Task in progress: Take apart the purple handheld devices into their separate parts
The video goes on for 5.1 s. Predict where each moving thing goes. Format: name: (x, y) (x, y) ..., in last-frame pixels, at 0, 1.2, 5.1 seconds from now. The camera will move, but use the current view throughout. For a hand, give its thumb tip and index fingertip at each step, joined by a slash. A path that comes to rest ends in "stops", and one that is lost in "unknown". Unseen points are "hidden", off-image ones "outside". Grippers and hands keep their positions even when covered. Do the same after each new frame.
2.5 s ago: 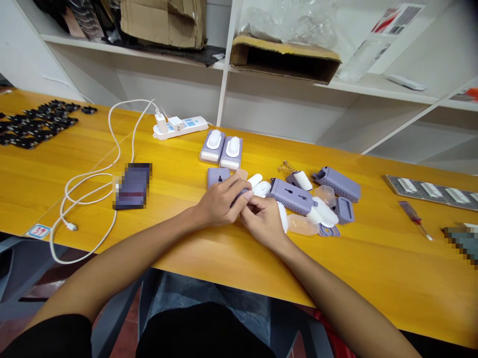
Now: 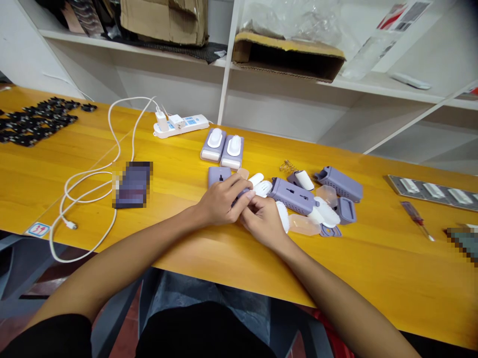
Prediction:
left hand: (250, 194)/(251, 193) (249, 194)/(251, 193) (316, 234)/(318, 226)

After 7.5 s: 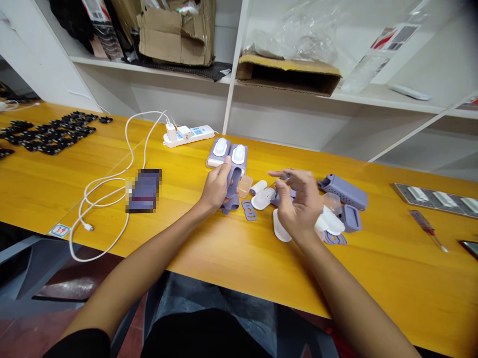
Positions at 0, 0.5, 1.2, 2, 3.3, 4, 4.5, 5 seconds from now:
purple base cap: (234, 181) (235, 183) (236, 183) (249, 185) (242, 211) (245, 206) (249, 211) (249, 211)
hollow purple housing shell: (229, 202) (229, 202) (229, 202) (229, 202) (224, 190) (216, 186) (214, 180) (227, 190)
left hand: (232, 149)/(234, 178) (232, 152)/(232, 182) (235, 153)/(234, 181) (257, 177)/(258, 172) (229, 185)/(229, 175) (213, 163)/(213, 164) (210, 157)/(208, 165) (222, 165)/(222, 172)
right hand: (278, 183)/(281, 173) (294, 176)/(282, 172) (289, 184)/(281, 176) (249, 202)/(257, 170) (237, 218)/(234, 216) (241, 209)/(239, 208) (235, 210)/(237, 197) (237, 213)/(242, 194)

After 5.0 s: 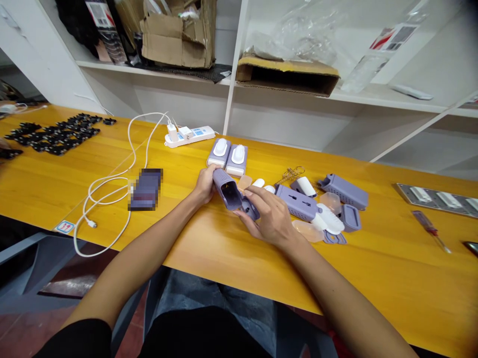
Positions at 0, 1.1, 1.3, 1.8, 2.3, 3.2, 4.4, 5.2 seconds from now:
hollow purple housing shell: (227, 189) (280, 163) (284, 166) (267, 170) stops
purple device with white roller: (219, 152) (219, 152) (219, 152) (219, 152) (219, 152) (219, 152) (210, 148) (251, 183)
clear plastic roller cover: (216, 162) (216, 162) (216, 162) (216, 162) (216, 162) hidden (196, 158) (225, 178)
left hand: (222, 164)/(222, 172) (244, 175)/(244, 178) (245, 183)/(245, 181) (243, 187)/(245, 184) (242, 186)/(246, 185) (223, 173)/(225, 160) (211, 161)/(197, 143) (229, 161)/(233, 177)
right hand: (236, 211)/(240, 192) (282, 177)/(285, 165) (288, 177)/(286, 165) (273, 183)/(273, 171) (267, 184)/(269, 182) (266, 182)/(268, 182) (268, 181)/(270, 182) (257, 195)/(277, 170)

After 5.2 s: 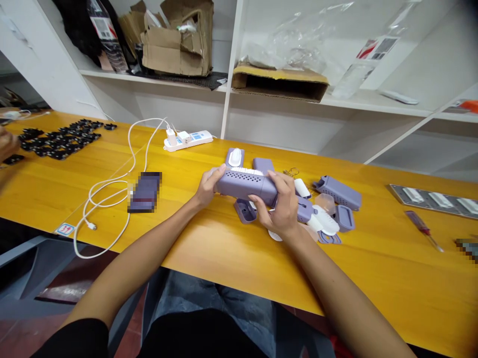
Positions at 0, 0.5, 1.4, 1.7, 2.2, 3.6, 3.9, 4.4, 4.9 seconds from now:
purple device with white roller: (246, 185) (247, 190) (230, 183) (233, 179) (232, 179) (238, 212) (237, 212) (228, 183) (219, 169)
clear plastic roller cover: (220, 180) (220, 182) (228, 154) (230, 147) (235, 150) (265, 202) (266, 203) (271, 185) (263, 189)
left hand: (224, 164)/(230, 180) (222, 161)/(230, 178) (226, 170)/(248, 178) (233, 177)/(254, 180) (234, 188)/(245, 183) (233, 219)/(248, 217) (230, 221)/(243, 216) (221, 180)/(241, 188) (215, 160)/(230, 167)
right hand: (252, 196)/(269, 172) (248, 200)/(268, 178) (234, 210)/(233, 194) (241, 206)/(245, 193) (233, 216)/(249, 185) (259, 202)/(254, 192) (265, 202)/(258, 191) (262, 185)/(271, 164) (257, 189)/(257, 175)

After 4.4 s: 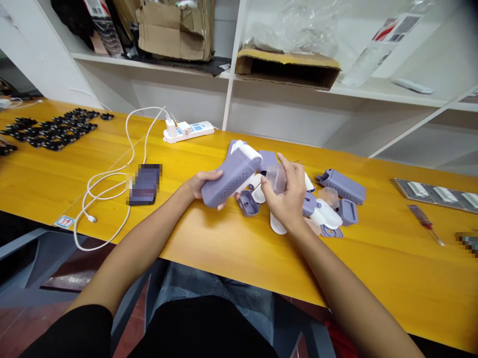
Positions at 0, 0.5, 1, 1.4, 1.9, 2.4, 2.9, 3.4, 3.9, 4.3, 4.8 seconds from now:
purple device with white roller: (231, 175) (221, 160) (224, 163) (228, 164) (254, 186) (253, 183) (249, 186) (250, 190) (247, 188) (245, 192) (239, 192)
clear plastic roller cover: (276, 178) (267, 182) (263, 186) (262, 186) hidden hidden hidden hidden hidden hidden hidden
left hand: (223, 172)/(243, 181) (217, 152)/(232, 159) (221, 155)/(236, 164) (224, 157)/(238, 168) (258, 200)/(260, 175) (254, 197)/(256, 165) (262, 203)/(256, 162) (258, 201)/(267, 174) (258, 199)/(258, 178) (256, 201)/(261, 182) (256, 208)/(259, 174)
right hand: (265, 178)/(276, 156) (260, 182)/(260, 167) (257, 185)/(257, 176) (256, 183)/(259, 173) (283, 182)/(277, 165) (274, 185)/(274, 173) (262, 188)/(263, 182) (261, 188)/(260, 181) (258, 191)/(258, 183) (255, 196)/(254, 191) (258, 183)/(258, 182)

